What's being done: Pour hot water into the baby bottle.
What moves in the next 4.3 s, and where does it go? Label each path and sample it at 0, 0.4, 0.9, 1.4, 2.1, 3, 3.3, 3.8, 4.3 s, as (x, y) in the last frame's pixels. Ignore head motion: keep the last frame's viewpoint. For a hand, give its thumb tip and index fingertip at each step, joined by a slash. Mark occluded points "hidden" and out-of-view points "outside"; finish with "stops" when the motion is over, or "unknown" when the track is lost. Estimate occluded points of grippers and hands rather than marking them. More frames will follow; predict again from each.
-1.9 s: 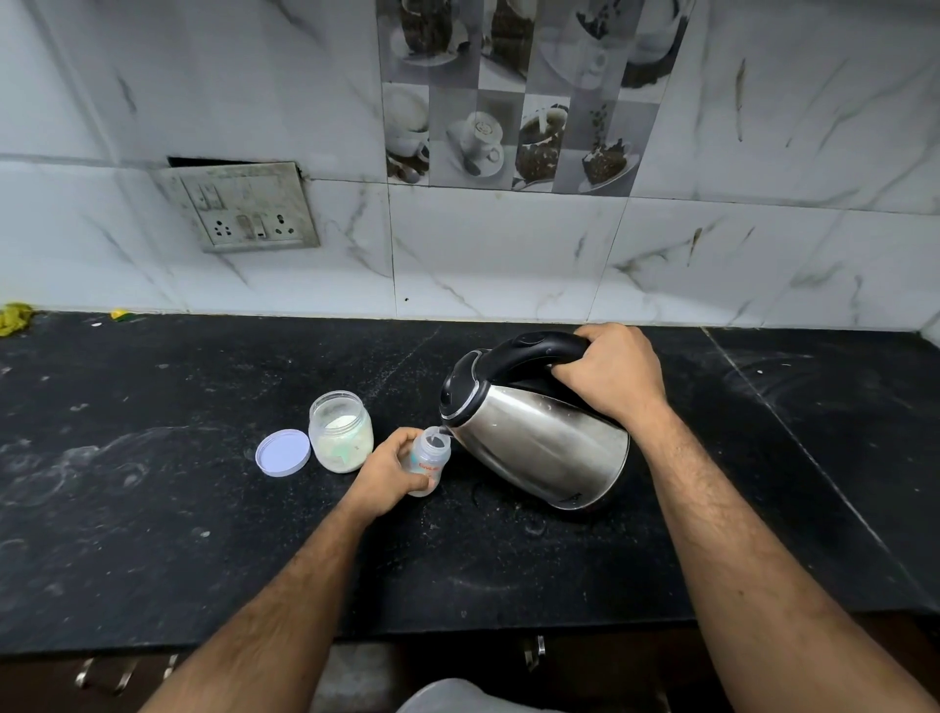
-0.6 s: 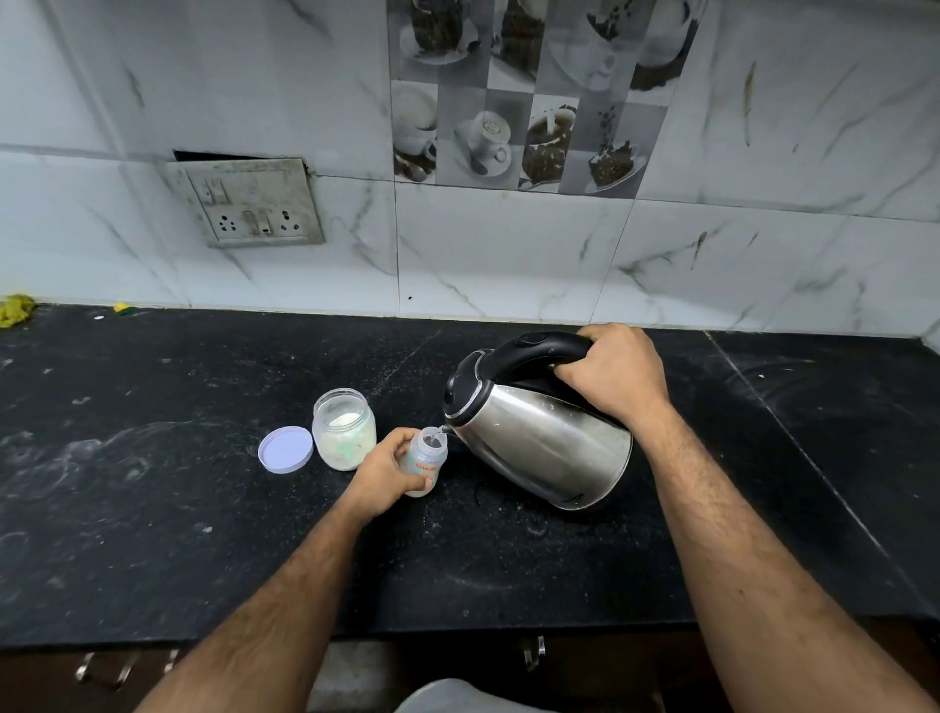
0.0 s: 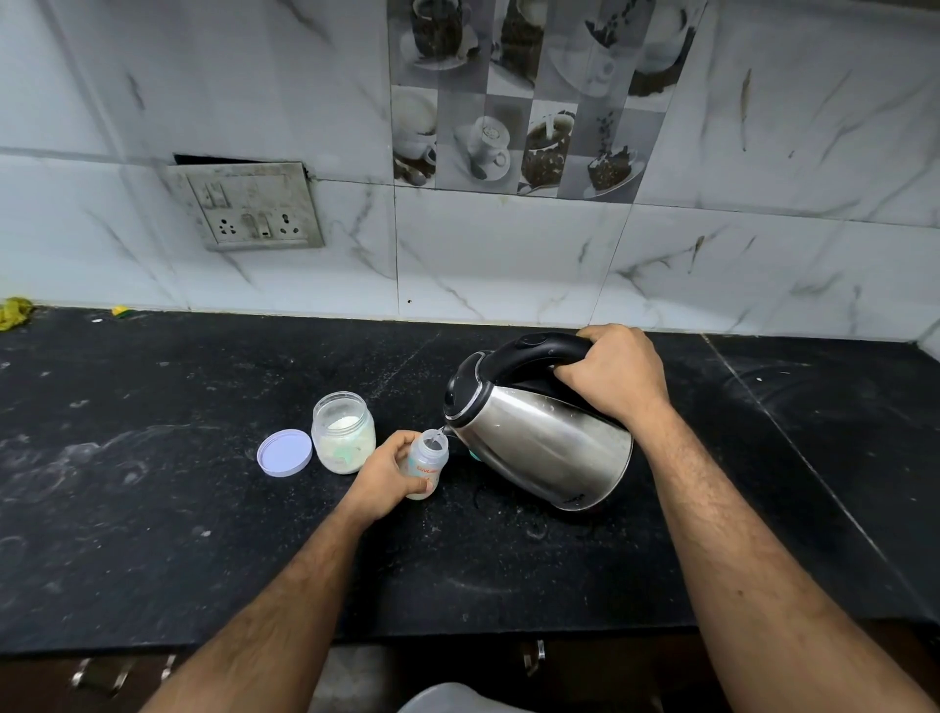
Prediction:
steel electric kettle: (540, 431) (539, 432) (538, 430) (536, 430) (538, 433) (535, 437) (527, 427) (504, 350) (484, 335)
right hand: (559, 368)/(567, 367) (559, 369)/(565, 366) (558, 367)/(565, 366) (557, 367)/(565, 365) (555, 369)/(564, 367) (561, 375)/(572, 375) (579, 374)/(583, 372) (569, 334)/(583, 323) (539, 341)/(542, 321)

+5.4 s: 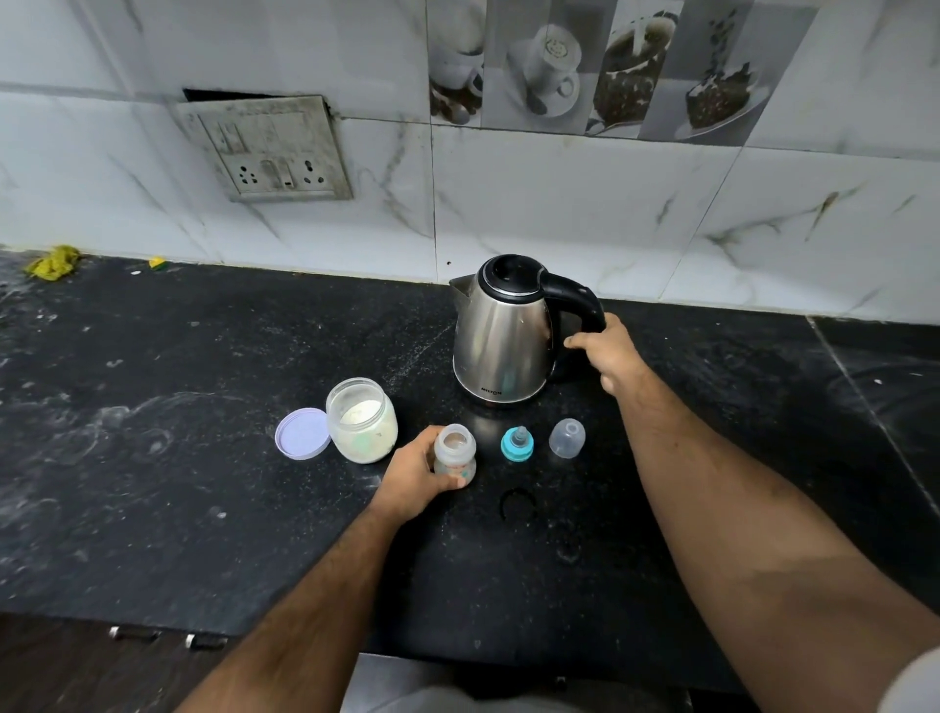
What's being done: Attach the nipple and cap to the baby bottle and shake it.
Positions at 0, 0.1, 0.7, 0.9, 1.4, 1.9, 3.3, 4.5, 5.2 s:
baby bottle: (455, 456) (455, 455) (456, 481) (454, 487) (454, 507) (476, 511) (475, 524) stops
bottle nipple with blue ring: (517, 442) (517, 442) (517, 442) (519, 439) (536, 460) (528, 470) (482, 488) stops
left hand: (465, 488)/(459, 440) (464, 488)/(459, 440) (464, 516)/(461, 465) (464, 523)/(460, 471) (466, 540)/(462, 492) (490, 549)/(484, 492) (483, 547)/(478, 498) stops
right hand: (566, 342)/(576, 321) (581, 344)/(596, 321) (529, 455)/(538, 428) (507, 455)/(527, 421) (525, 475)/(540, 455) (524, 496)/(530, 466) (478, 515)/(484, 486) (481, 523)/(471, 480) (458, 517)/(493, 496)

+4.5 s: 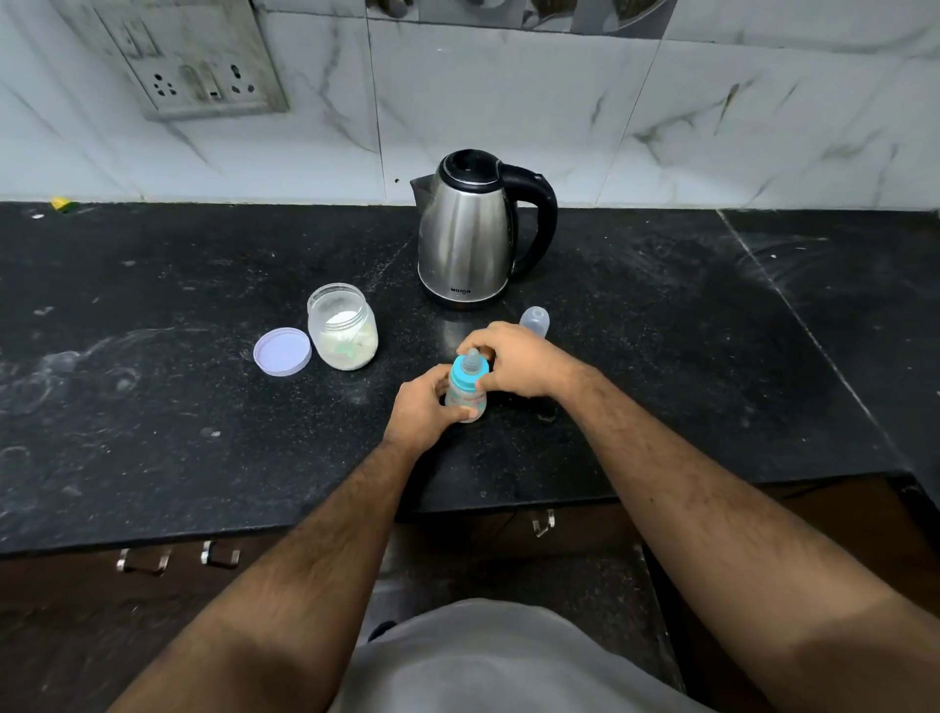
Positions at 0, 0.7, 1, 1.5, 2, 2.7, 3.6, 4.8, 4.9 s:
right hand: (475, 388)/(460, 356) (455, 385)/(481, 366) (471, 396)/(455, 348) (463, 400)/(461, 352) (450, 387)/(474, 362) (457, 386)/(468, 361) (534, 354)/(544, 333) (535, 316)/(541, 296) (529, 318)/(536, 295)

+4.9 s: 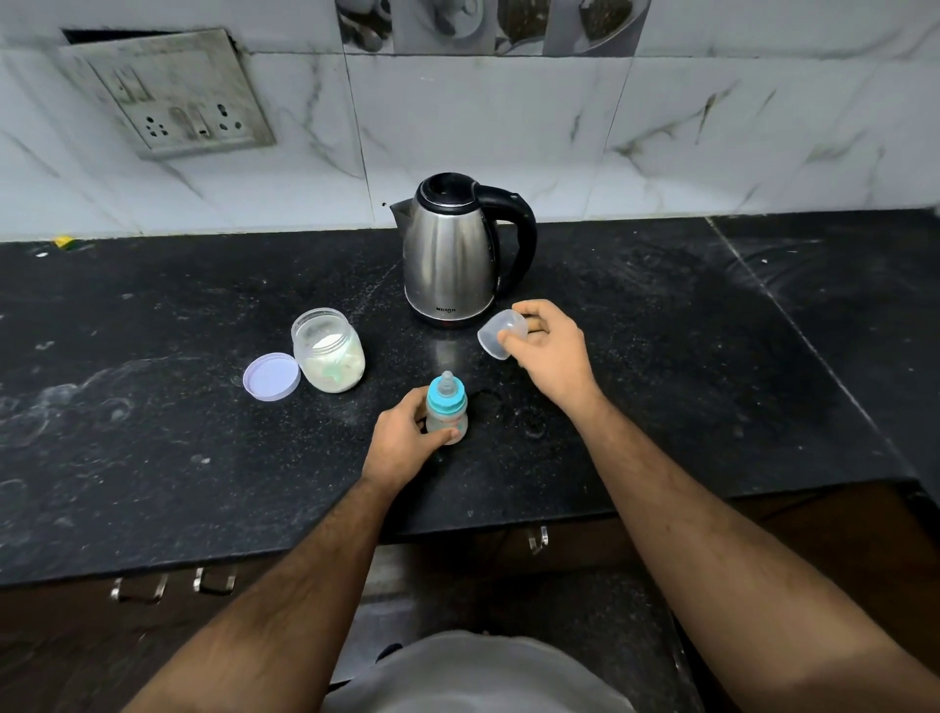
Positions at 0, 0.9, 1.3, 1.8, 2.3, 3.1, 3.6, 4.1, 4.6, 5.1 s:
baby bottle: (446, 422) (442, 423) (441, 424) (441, 423) (458, 419) (514, 378) (523, 368) (523, 377) (551, 344) (520, 404)
bottle nipple with blue ring: (446, 393) (444, 399) (442, 401) (445, 398) (465, 388) (546, 324) (563, 312) (557, 318) (597, 293) (550, 339)
clear bottle cap: (501, 334) (445, 386) (444, 386) (447, 382) (469, 369) (559, 304) (578, 292) (571, 295) (617, 276) (562, 313)
left hand: (455, 435)/(441, 393) (452, 438)/(441, 397) (450, 438)/(441, 400) (415, 446)/(406, 412) (404, 467)/(392, 437) (440, 444)/(407, 405) stops
right hand: (505, 336)/(511, 313) (446, 404)/(438, 363) (445, 404)/(441, 362) (452, 435)/(475, 370) (446, 422)/(467, 391) (526, 360)/(576, 290) (539, 344)/(594, 280) (537, 351)/(590, 283) (564, 324)/(628, 270) (536, 375)/(581, 293)

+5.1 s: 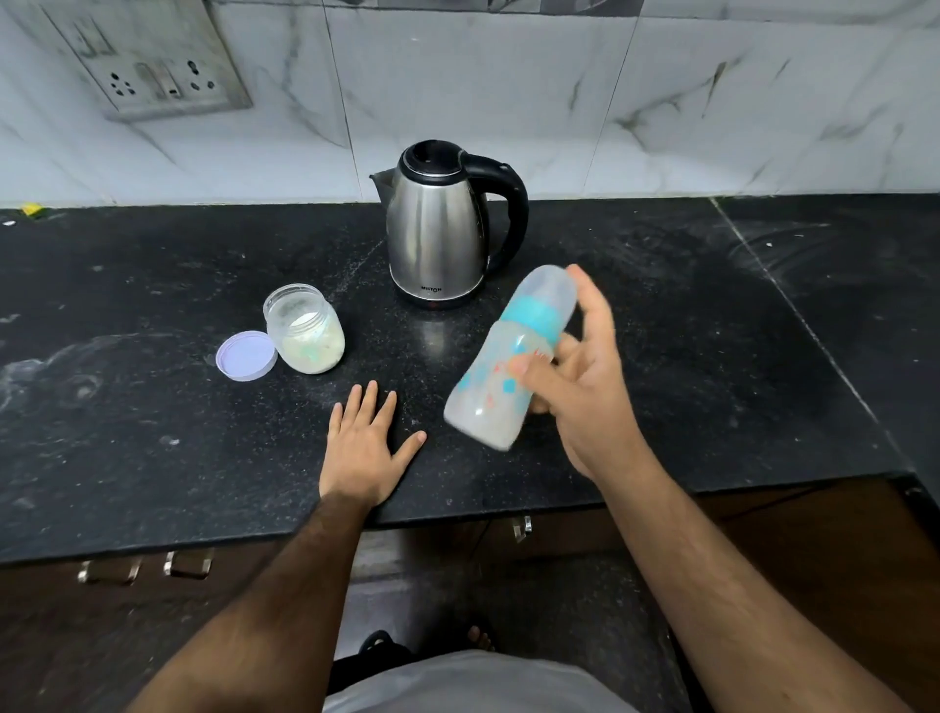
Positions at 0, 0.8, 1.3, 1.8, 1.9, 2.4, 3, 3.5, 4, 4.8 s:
baby bottle: (496, 390) (491, 399) (524, 346) (506, 367) (499, 391) (535, 343) (504, 403) (521, 370) (541, 338) (509, 375)
bottle nipple with blue ring: (532, 319) (519, 326) (574, 286) (549, 300) (530, 315) (587, 279) (528, 324) (561, 301) (597, 283) (551, 306)
clear bottle cap: (545, 291) (530, 298) (593, 264) (564, 273) (543, 286) (606, 256) (539, 293) (574, 274) (619, 264) (566, 278)
right hand: (513, 358)/(567, 269) (504, 370)/(545, 273) (545, 321)/(608, 252) (527, 341)/(587, 255) (510, 365)/(557, 265) (558, 317)/(618, 245) (512, 371)/(553, 268) (539, 341)/(589, 257) (559, 313)/(624, 255) (526, 351)/(577, 263)

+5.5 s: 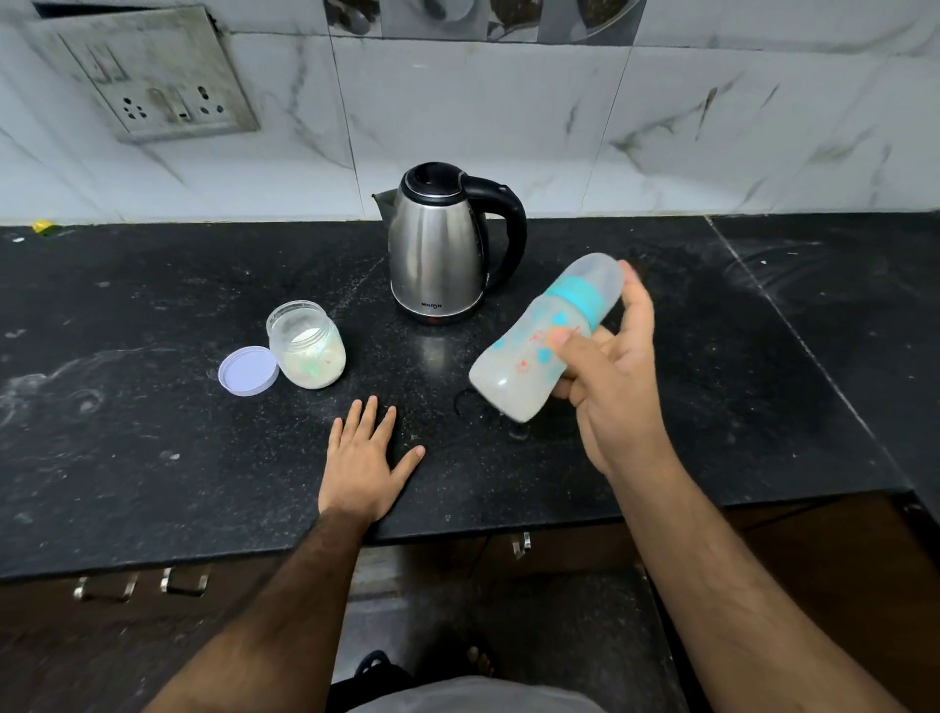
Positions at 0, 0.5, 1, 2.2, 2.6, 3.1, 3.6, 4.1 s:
baby bottle: (529, 360) (502, 410) (536, 358) (547, 342) (542, 351) (509, 408) (524, 386) (503, 370)
bottle nipple with blue ring: (576, 298) (530, 334) (584, 297) (601, 287) (597, 293) (542, 334) (553, 327) (515, 313)
clear bottle cap: (593, 276) (541, 304) (602, 275) (624, 269) (617, 273) (556, 304) (566, 300) (520, 284)
left hand: (418, 442)/(387, 403) (419, 442)/(389, 403) (419, 442)/(389, 403) (419, 442)/(388, 403) (419, 443)/(388, 404) (419, 443)/(388, 403) (412, 435)/(389, 406) (449, 347)/(453, 332)
right hand: (549, 336)/(604, 267) (514, 379)/(552, 282) (558, 332)/(611, 266) (570, 322)/(628, 261) (566, 331)/(621, 265) (524, 376)/(570, 285) (531, 373)/(563, 299) (507, 363)/(522, 282)

